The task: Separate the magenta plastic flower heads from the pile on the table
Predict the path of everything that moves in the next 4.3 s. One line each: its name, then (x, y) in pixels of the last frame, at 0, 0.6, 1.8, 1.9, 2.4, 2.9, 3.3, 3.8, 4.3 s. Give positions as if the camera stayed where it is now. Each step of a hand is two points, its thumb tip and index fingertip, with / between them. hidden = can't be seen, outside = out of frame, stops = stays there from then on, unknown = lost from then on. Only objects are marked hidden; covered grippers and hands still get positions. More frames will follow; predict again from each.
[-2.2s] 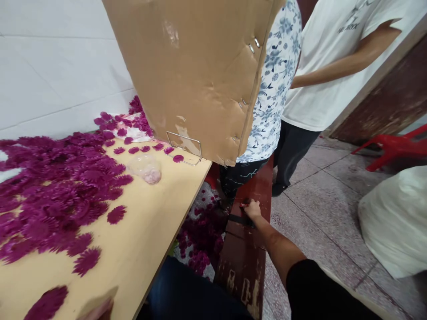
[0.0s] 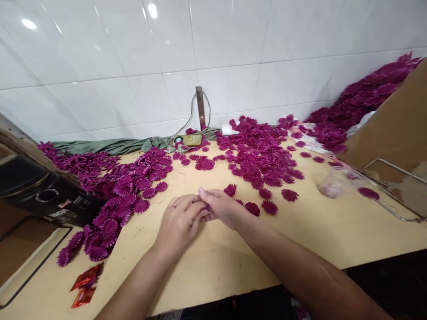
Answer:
left hand: (200, 208)/(204, 207) (218, 205)/(215, 205) (228, 192)/(223, 197) (227, 193)/(222, 199) (222, 197)/(219, 197) (221, 196)/(217, 205) (224, 194)/(220, 207) (226, 199)/(223, 204) (219, 190)/(221, 206)
right hand: (194, 190)/(196, 204) (215, 197)/(211, 201) (226, 189)/(220, 185) (224, 194)/(217, 194) (247, 164)/(241, 155) (216, 205)/(214, 197) (221, 192)/(220, 197) (239, 172)/(238, 165) (223, 198)/(220, 203)

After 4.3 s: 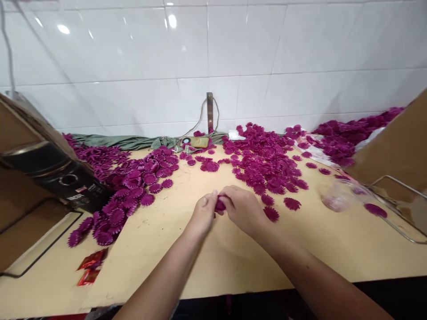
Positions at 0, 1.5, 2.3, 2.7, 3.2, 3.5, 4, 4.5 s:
stack of magenta plastic flower heads: (220, 204) (224, 204) (222, 202) (227, 201) (226, 205) (229, 203) (221, 206) (224, 209)
left hand: (222, 190)/(223, 206) (226, 194)/(226, 204) (229, 192)/(221, 203) (238, 200)/(231, 207) (231, 194)/(221, 208) (236, 200)/(231, 209) (231, 204)/(224, 212) (226, 193)/(225, 213)
right hand: (225, 199)/(222, 203) (228, 201)/(219, 202) (219, 204)/(221, 199) (231, 192)/(227, 195) (232, 189)/(229, 187) (230, 197)/(229, 200) (259, 174)/(257, 164) (224, 209)/(224, 209)

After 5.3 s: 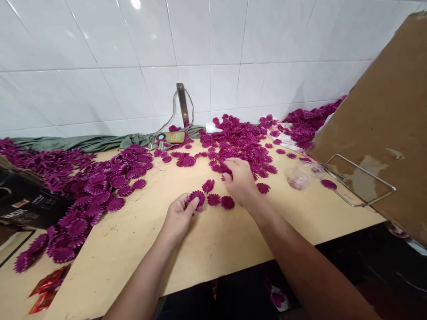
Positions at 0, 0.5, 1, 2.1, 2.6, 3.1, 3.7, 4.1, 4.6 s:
stack of magenta plastic flower heads: (197, 199) (197, 200) (202, 197) (198, 205) (200, 205) (200, 205) (209, 195) (204, 198) (214, 196)
left hand: (204, 197)/(199, 202) (199, 188)/(198, 202) (210, 197)/(204, 207) (203, 197)/(199, 211) (205, 201)/(201, 211) (205, 197)/(202, 208) (211, 196)/(206, 208) (207, 191)/(203, 202) (220, 194)/(209, 206)
right hand: (227, 175)/(222, 165) (204, 189)/(206, 186) (215, 181)/(210, 181) unknown

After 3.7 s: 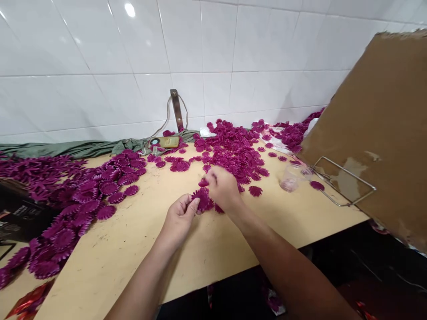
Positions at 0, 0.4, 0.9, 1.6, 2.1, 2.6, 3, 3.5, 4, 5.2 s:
stack of magenta plastic flower heads: (201, 199) (196, 203) (206, 201) (197, 204) (200, 200) (202, 200) (199, 206) (190, 200) (196, 200) (204, 198)
left hand: (203, 201)/(198, 213) (199, 195)/(196, 207) (211, 198)/(201, 210) (205, 198)/(200, 209) (204, 196)/(201, 208) (206, 197)/(205, 205) (203, 198)/(206, 207) (202, 199)/(195, 202) (201, 201)/(200, 203) (207, 196)/(200, 206)
right hand: (215, 173)/(213, 177) (202, 195)/(203, 195) (209, 184)/(211, 189) (197, 206)/(202, 205) (211, 188)/(211, 193) (204, 197)/(204, 196) (224, 174)/(217, 176) (199, 192)/(198, 189) (194, 202)/(195, 192) (210, 186)/(210, 182)

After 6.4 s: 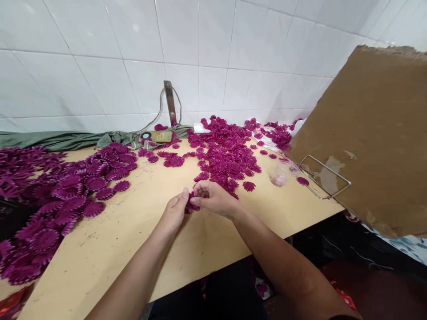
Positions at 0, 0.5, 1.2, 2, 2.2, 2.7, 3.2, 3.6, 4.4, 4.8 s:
stack of magenta plastic flower heads: (191, 202) (191, 186) (178, 196) (184, 193) (182, 197) (185, 191) (171, 189) (184, 194) (184, 194) (184, 188)
left hand: (193, 187)/(195, 205) (196, 187)/(189, 198) (185, 202)/(184, 208) (190, 194)/(189, 190) (190, 196)/(191, 186) (199, 185)/(194, 189) (185, 179)/(178, 183) (193, 185)/(190, 187) (195, 185)/(192, 182) (195, 179)/(190, 182)
right hand: (188, 201)/(194, 199) (198, 170)/(201, 174) (222, 159)/(222, 160) (201, 176)/(204, 183) (201, 174)/(209, 188) (196, 173)/(203, 189) (232, 150)/(237, 157) (193, 178)/(193, 184) (198, 176)/(205, 186) (198, 172)/(214, 183)

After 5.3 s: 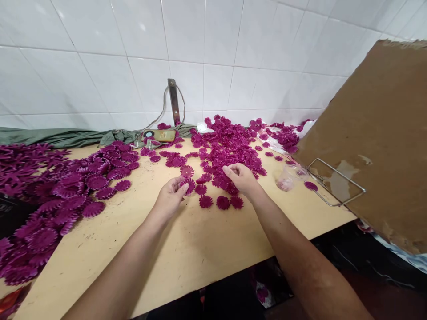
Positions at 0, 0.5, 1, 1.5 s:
stack of magenta plastic flower heads: (187, 185) (194, 195) (191, 190) (193, 197)
left hand: (195, 183)/(190, 180) (198, 184)/(196, 196) (194, 192)/(191, 199) (200, 194)/(191, 203)
right hand: (220, 167)/(227, 173) (194, 190)/(192, 189) (226, 162)/(226, 156) (192, 196)/(195, 194)

